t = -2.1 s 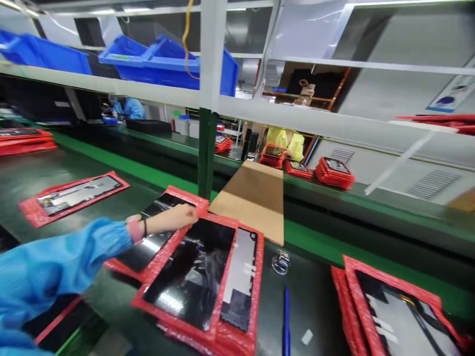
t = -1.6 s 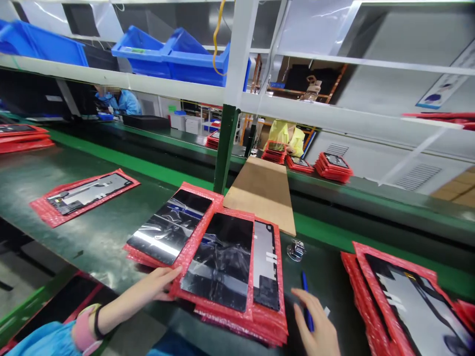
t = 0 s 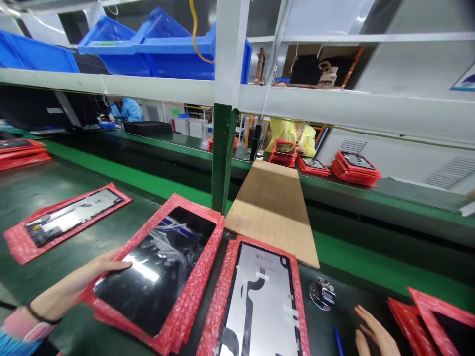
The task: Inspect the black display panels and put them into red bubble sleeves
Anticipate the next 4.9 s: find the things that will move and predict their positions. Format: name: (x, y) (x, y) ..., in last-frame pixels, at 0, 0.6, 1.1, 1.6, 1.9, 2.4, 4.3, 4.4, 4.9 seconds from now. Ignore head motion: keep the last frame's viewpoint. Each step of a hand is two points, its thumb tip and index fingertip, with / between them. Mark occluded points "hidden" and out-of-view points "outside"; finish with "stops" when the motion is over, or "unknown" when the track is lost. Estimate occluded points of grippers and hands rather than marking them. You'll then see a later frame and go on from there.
black display panel with clear film: (260, 307) (260, 307) (260, 307) (261, 329) (260, 325) (265, 329) (309, 277) (314, 279) (344, 286)
blue pen: (338, 342) outside outside outside outside (338, 346) outside outside outside
left hand: (138, 239)/(144, 239) (168, 282)/(171, 264) (229, 316)/(233, 287) (234, 299)/(232, 272) (231, 294)/(229, 270) (243, 293)/(239, 264) outside outside (265, 230)/(262, 234)

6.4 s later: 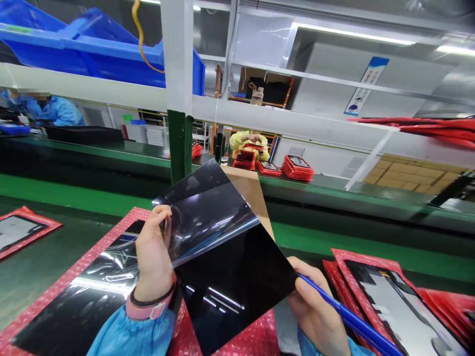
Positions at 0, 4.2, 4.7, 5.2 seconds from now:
black display panel with clear film: (221, 255) (279, 285) (277, 287) (274, 289)
blue pen: (350, 317) (334, 262) (324, 263) (327, 266)
right hand: (298, 278)/(290, 262) (308, 258)/(325, 260) (299, 255)/(311, 257) (297, 252)/(312, 256)

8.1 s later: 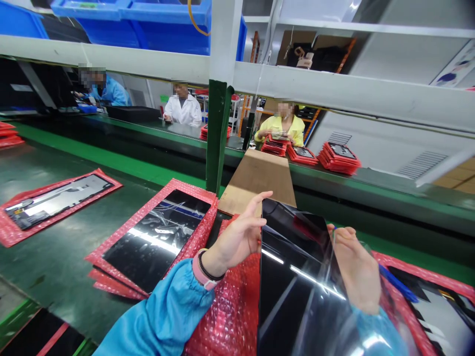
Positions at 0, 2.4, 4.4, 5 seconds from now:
black display panel with clear film: (301, 287) (158, 231) (158, 239) (158, 239)
red bubble sleeve: (236, 302) (188, 246) (194, 246) (194, 246)
black display panel with clear film: hidden (253, 279) (253, 279) (250, 288)
blue pen: (397, 284) (315, 283) (336, 339) (329, 346)
left hand: (268, 222)/(269, 192) (147, 216)/(157, 209) unknown
right hand: (339, 233)/(352, 232) (309, 273)/(303, 255) (297, 297)/(298, 316) (303, 303)/(293, 298)

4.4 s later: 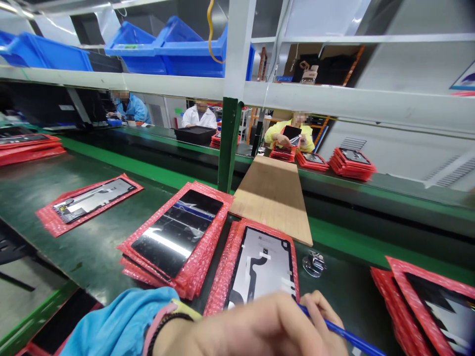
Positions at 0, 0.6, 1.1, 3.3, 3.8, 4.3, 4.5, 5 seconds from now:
black display panel with clear film: (261, 277) (260, 287) (259, 287) (316, 236) (284, 217) (272, 202) (269, 203) (267, 204)
blue pen: (345, 335) (339, 345) (331, 343) hidden (374, 281) (350, 284) (340, 286) (343, 282)
right hand: (305, 293)/(307, 314) (311, 301)/(302, 297) (302, 310)/(300, 309) unknown

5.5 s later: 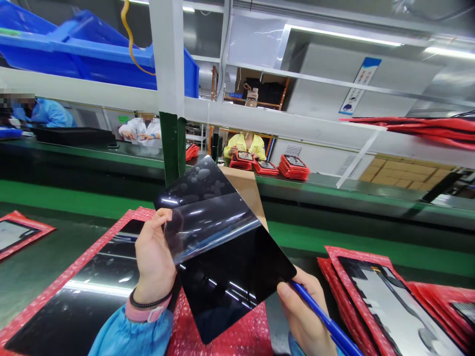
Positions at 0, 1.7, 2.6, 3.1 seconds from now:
black display panel with clear film: (221, 247) (229, 272) (260, 277) (272, 275)
blue pen: (327, 320) (281, 303) (316, 280) (337, 267)
left hand: (166, 216)/(167, 219) (186, 232)/(195, 249) (213, 266)/(234, 273) (237, 293)/(172, 257)
right hand: (281, 287)/(271, 269) (244, 299)/(301, 256) unknown

